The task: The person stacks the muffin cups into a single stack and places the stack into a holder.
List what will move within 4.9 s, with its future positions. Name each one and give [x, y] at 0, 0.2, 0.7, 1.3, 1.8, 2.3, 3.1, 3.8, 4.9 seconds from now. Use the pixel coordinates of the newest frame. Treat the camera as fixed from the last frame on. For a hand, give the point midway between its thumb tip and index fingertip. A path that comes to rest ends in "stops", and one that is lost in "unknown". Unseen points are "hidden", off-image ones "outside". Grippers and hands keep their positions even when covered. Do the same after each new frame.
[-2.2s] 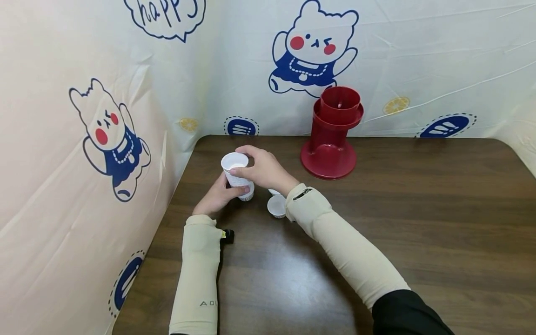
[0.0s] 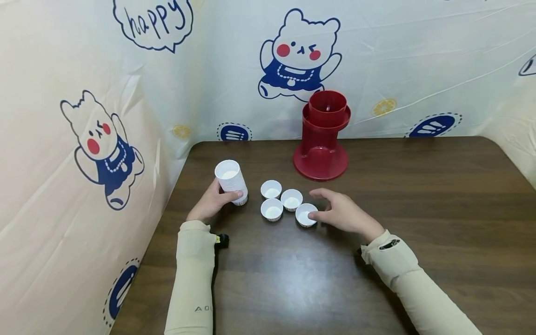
white muffin cup: [307, 215] [307, 215] [307, 215] [306, 216] [309, 214] [292, 184] [237, 158] [224, 164] hidden
right hand: [302, 204] [302, 209] [300, 214] [298, 216] [299, 213] [282, 185] [227, 158] [214, 162] [248, 175]

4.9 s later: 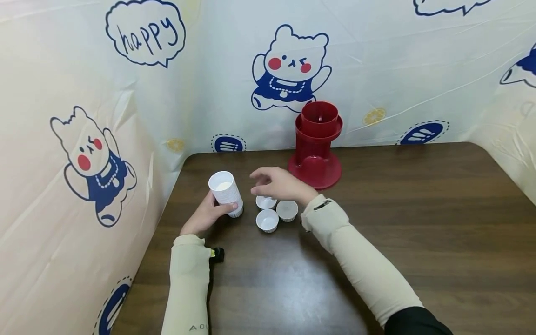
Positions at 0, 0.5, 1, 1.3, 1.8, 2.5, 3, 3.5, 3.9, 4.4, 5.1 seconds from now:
white muffin cup: [287, 210] [287, 210] [288, 211] [288, 211] [287, 201] [255, 177] [231, 169] [217, 171] [220, 180] hidden hidden
right hand: [243, 185] [279, 200] [280, 210] [280, 211] [277, 202] [245, 175] [221, 168] [208, 170] [211, 178] [231, 183] [264, 196]

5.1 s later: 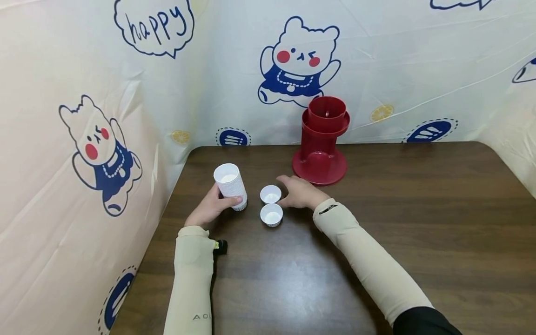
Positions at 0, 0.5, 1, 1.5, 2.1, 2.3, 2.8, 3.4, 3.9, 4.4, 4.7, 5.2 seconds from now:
white muffin cup: [271, 195] [270, 195] [274, 188] [265, 178] [253, 162] [247, 160] [234, 162] [224, 169] hidden hidden hidden hidden
white muffin cup: [271, 215] [271, 215] [271, 215] [271, 215] [271, 215] [271, 215] [271, 215] [271, 215] [271, 215] [271, 215] [271, 215] [259, 223]
right hand: [269, 191] [261, 194] [263, 186] [254, 177] [242, 160] [236, 158] [223, 161] [213, 168] [225, 180] [248, 201] [254, 214] [253, 218]

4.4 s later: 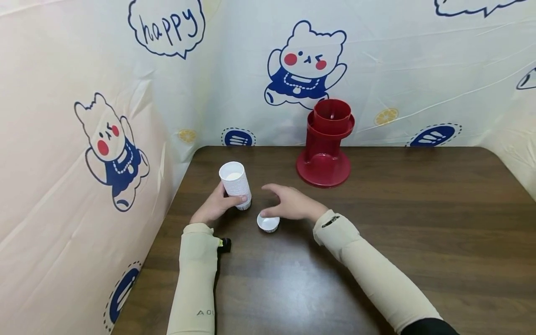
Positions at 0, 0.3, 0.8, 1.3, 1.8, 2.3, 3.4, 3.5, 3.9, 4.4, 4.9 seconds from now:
stack of white muffin cups: [236, 185] [236, 185] [236, 185] [236, 185] [235, 185] [236, 186] [235, 185] [235, 184] [236, 184] [242, 184] [248, 184]
white muffin cup: [268, 221] [268, 221] [268, 219] [268, 213] [259, 177] [245, 159] [232, 171] [232, 171] hidden hidden hidden
right hand: [253, 200] [259, 213] [258, 218] [258, 213] [247, 177] [234, 159] [224, 175] [226, 177] [230, 182] [240, 183] [255, 180]

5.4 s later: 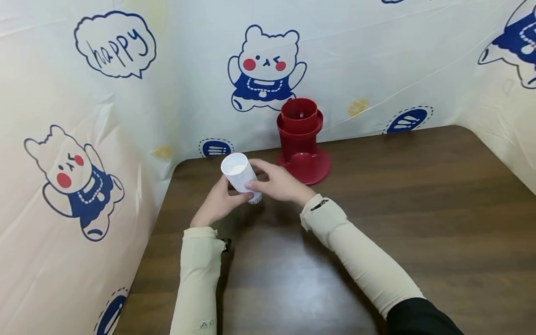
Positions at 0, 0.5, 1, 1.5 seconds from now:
stack of white muffin cups: [242, 178] [259, 116] [286, 64] [296, 82]
left hand: [238, 181] [257, 123] [279, 72] [286, 88]
right hand: [237, 173] [256, 112] [282, 59] [290, 75]

